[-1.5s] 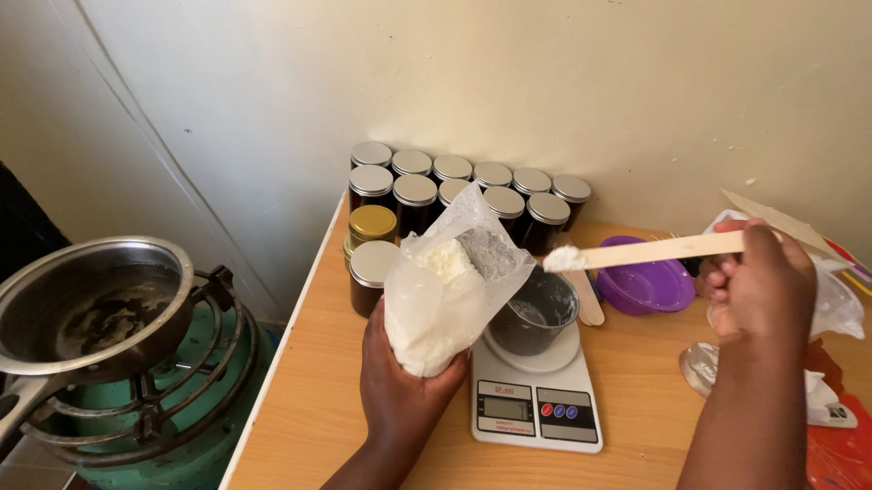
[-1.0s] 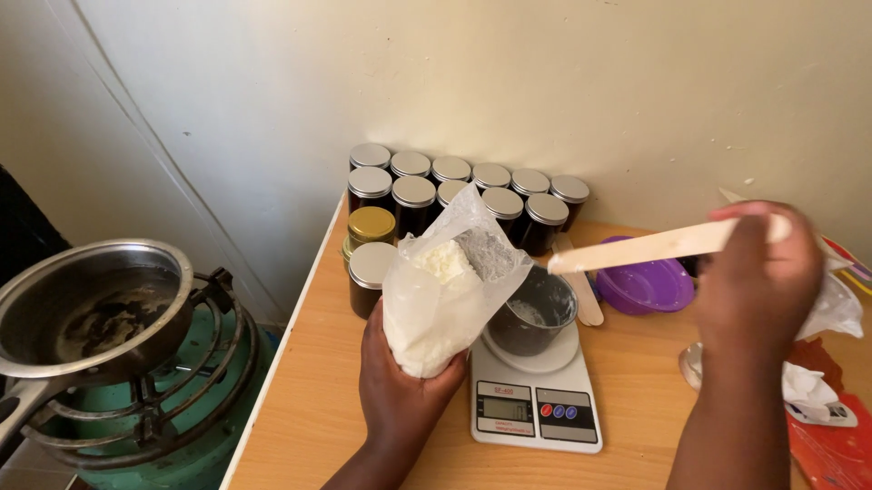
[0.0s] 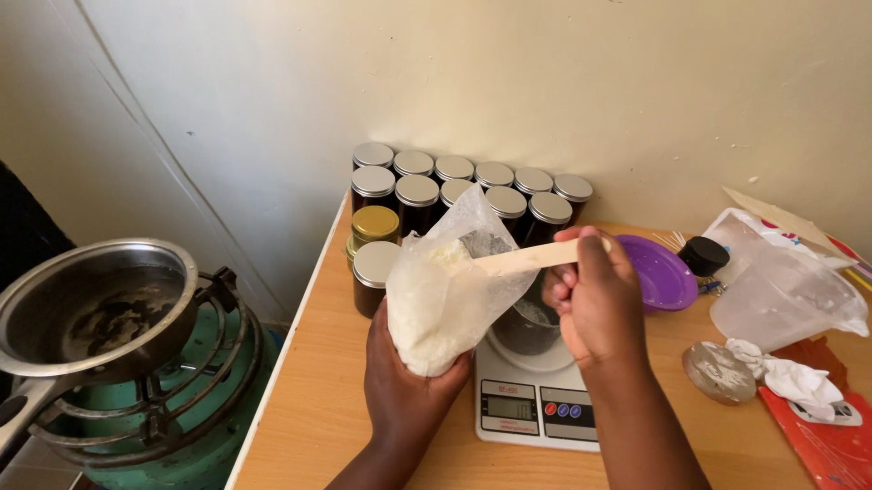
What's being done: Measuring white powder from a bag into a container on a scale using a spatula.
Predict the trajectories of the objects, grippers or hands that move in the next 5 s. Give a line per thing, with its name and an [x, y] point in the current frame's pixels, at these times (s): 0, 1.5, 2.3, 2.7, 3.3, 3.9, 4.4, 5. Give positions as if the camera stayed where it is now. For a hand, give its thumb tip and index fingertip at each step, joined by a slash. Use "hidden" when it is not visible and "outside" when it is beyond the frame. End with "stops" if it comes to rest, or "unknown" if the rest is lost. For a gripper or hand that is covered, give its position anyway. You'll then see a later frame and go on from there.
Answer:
wooden spatula: [529, 257] [660, 252] [681, 226] [529, 263] [541, 253] [573, 248] [579, 245] [672, 232]
right hand: [581, 239]/[564, 243] [739, 232]/[720, 228] [797, 218]/[767, 223] [583, 232]/[554, 244] [603, 230]/[581, 237] [644, 224]/[622, 230] [659, 223]/[635, 228] [770, 222]/[746, 227]

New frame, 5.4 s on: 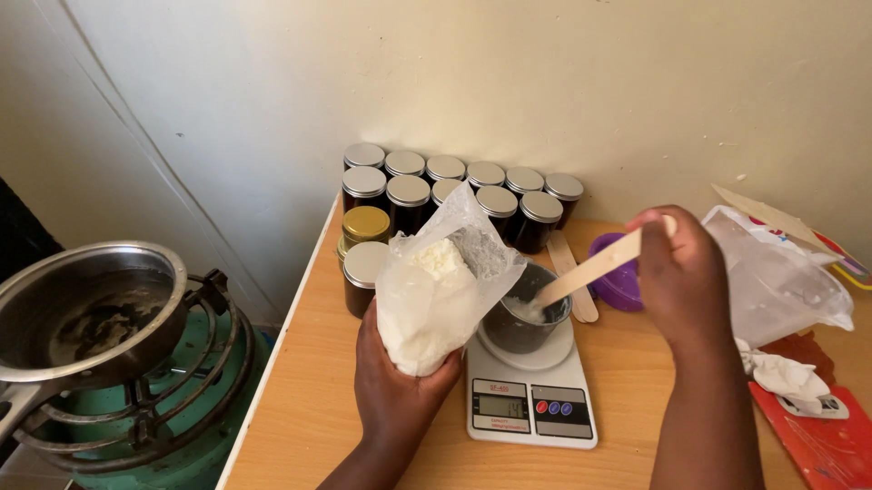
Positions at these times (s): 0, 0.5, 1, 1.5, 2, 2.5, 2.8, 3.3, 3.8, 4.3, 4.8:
wooden spatula: [604, 261] [659, 227] [511, 270] [528, 251] [566, 241] [567, 241] [568, 241] [607, 232] [643, 249] [638, 247] [527, 263]
right hand: [658, 224]/[632, 233] [763, 222]/[731, 220] [563, 235]/[534, 251] [601, 228]/[579, 236] [650, 219]/[626, 226] [651, 220]/[628, 227] [650, 219]/[627, 227] [699, 215]/[679, 222] [719, 225]/[691, 225] [710, 209]/[676, 224] [589, 229]/[563, 239]

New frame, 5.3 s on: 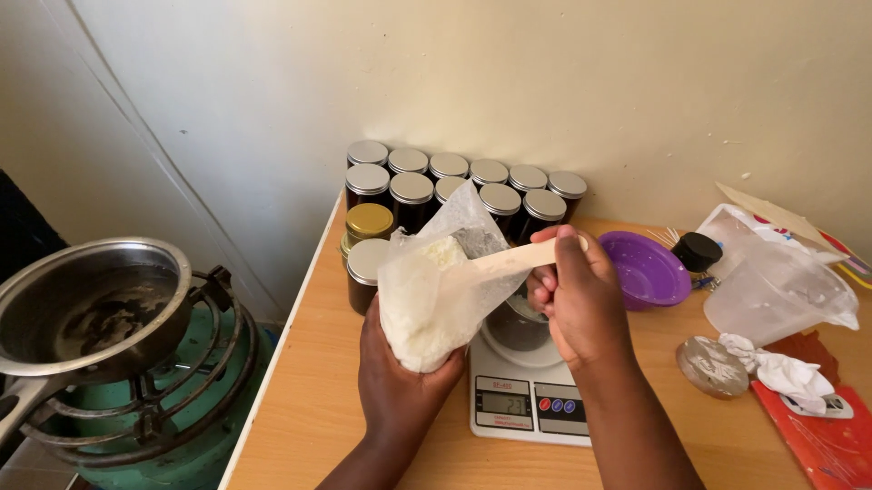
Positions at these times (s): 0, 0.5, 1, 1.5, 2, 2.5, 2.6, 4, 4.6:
wooden spatula: [514, 261] [544, 242] [557, 241] [586, 234] [667, 232] [622, 253] [627, 249] [519, 257] [556, 239]
right hand: [563, 233]/[541, 246] [627, 216]/[602, 225] [640, 215]/[616, 224] [676, 210]/[652, 220] [758, 219]/[738, 223] [693, 213]/[662, 228] [686, 207]/[657, 227] [580, 231]/[554, 241] [646, 218]/[621, 225]

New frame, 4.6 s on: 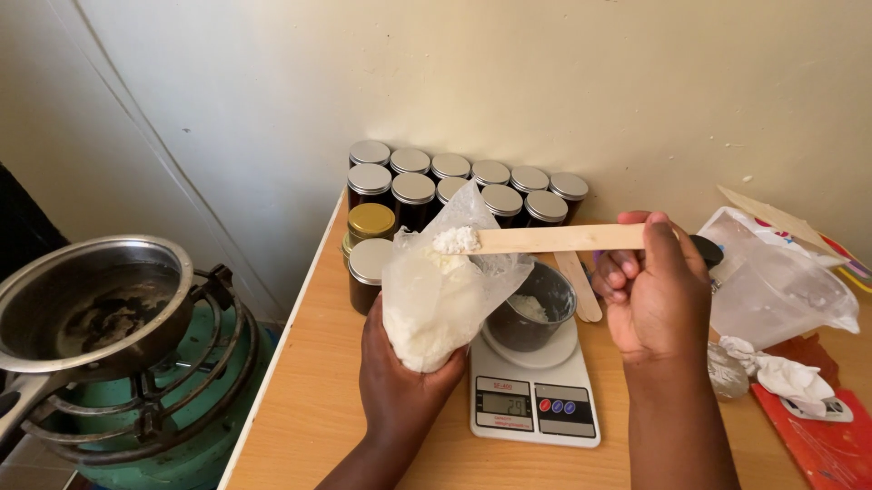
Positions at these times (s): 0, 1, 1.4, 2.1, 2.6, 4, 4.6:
wooden spatula: [559, 240] [665, 243] [615, 256] [561, 252] [509, 271] [565, 241] [640, 227]
right hand: [650, 219]/[624, 226] [762, 220]/[738, 228] [670, 215]/[643, 233] [649, 219]/[614, 231] [560, 236]/[533, 253] [650, 219]/[627, 227] [730, 215]/[713, 221]

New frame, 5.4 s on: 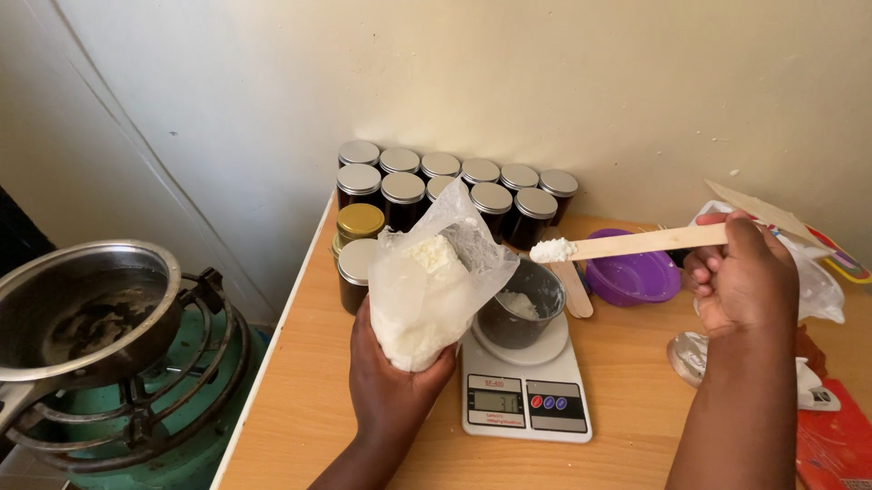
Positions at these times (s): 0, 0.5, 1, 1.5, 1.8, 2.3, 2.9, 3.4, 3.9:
clear plastic bag of white powder: [428, 283] [428, 282] [426, 281] [397, 277] [433, 288] [425, 288] [319, 314] [311, 325] [319, 329]
wooden spatula: [640, 241] [627, 248] [618, 243] [676, 225] [678, 225] [495, 219] [432, 231] [400, 247] [406, 257]
crumpled white tissue: [780, 377] [780, 377] [780, 377] [780, 377] [780, 377] [780, 377] [780, 377] [780, 377] [758, 352]
left hand: [453, 348]/[372, 289] [452, 348]/[373, 288] [450, 347]/[381, 288] [426, 334]/[373, 293] [444, 350]/[387, 296] [441, 349]/[387, 299] [347, 376]/[295, 338] [338, 374]/[288, 344] [346, 375]/[294, 346]
right hand: [726, 226]/[704, 226] [699, 216]/[669, 226] [680, 205]/[647, 220] [793, 211]/[749, 216] [830, 226]/[780, 224] [563, 183]/[519, 175] [586, 298]/[562, 316] [680, 312]/[668, 324] [719, 338]/[720, 346]

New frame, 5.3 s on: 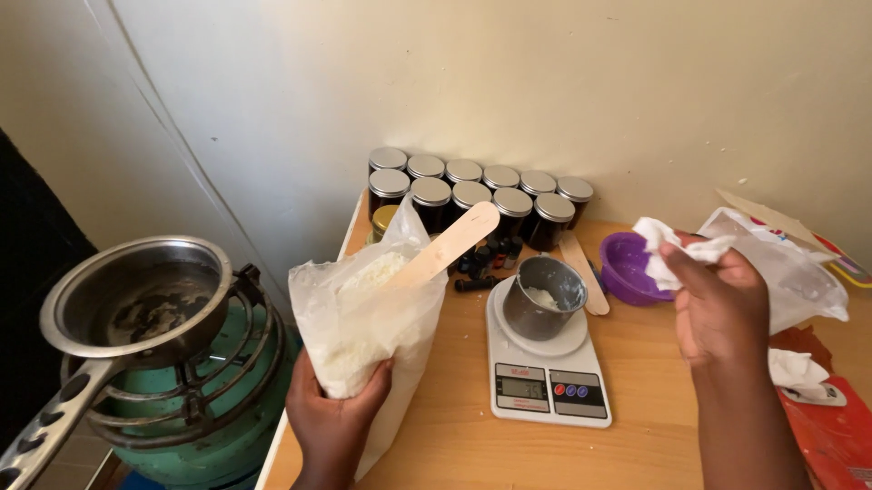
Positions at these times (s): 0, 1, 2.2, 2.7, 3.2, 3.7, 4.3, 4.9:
crumpled white tissue: [674, 252] [443, 328] [444, 315] [444, 311] [444, 307] [444, 304] [444, 375] [452, 377]
right hand: [666, 249]/[684, 242] [487, 312]/[487, 278] [463, 332]/[453, 314] [453, 329]/[457, 299] [449, 316]/[459, 298] [443, 340]/[450, 334] [471, 382]/[462, 379] [468, 399]/[450, 368]

